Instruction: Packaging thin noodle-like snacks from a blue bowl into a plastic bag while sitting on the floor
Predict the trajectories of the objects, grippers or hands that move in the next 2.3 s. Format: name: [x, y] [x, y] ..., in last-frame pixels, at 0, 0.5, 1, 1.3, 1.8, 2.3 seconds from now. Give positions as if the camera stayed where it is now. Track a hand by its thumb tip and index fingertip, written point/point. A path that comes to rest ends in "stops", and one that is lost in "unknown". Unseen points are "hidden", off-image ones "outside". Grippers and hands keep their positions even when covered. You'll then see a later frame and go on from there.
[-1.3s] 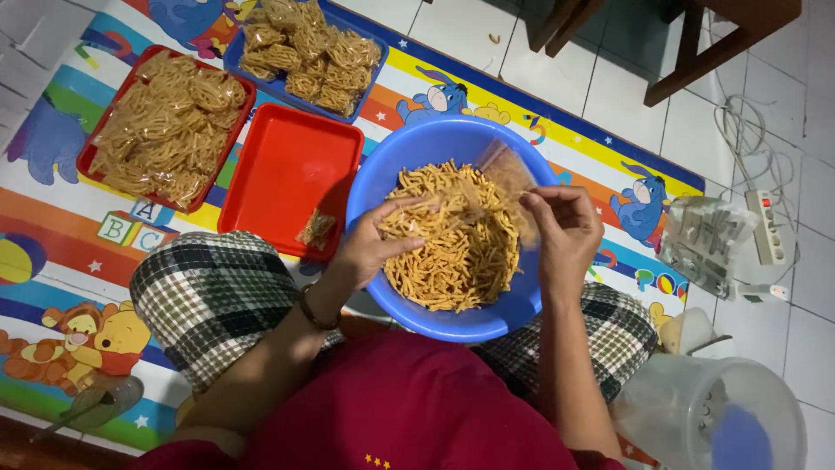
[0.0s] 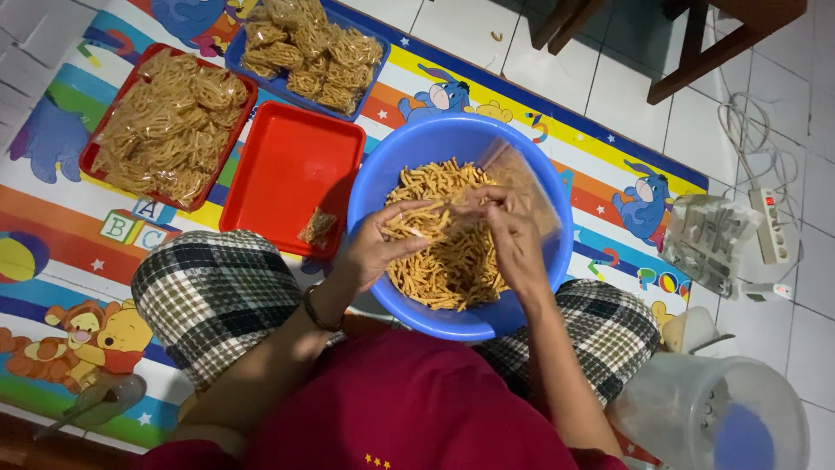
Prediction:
left hand: [426, 246]/[426, 199] [419, 227]/[417, 188] [419, 238]/[419, 191] [426, 246]/[428, 197] [428, 248]/[428, 200] [435, 260]/[440, 211]
right hand: [491, 204]/[463, 211] [510, 203]/[486, 195] [487, 216]/[486, 212] [518, 206]/[532, 200] [527, 202]/[530, 196] [466, 224]/[471, 213]

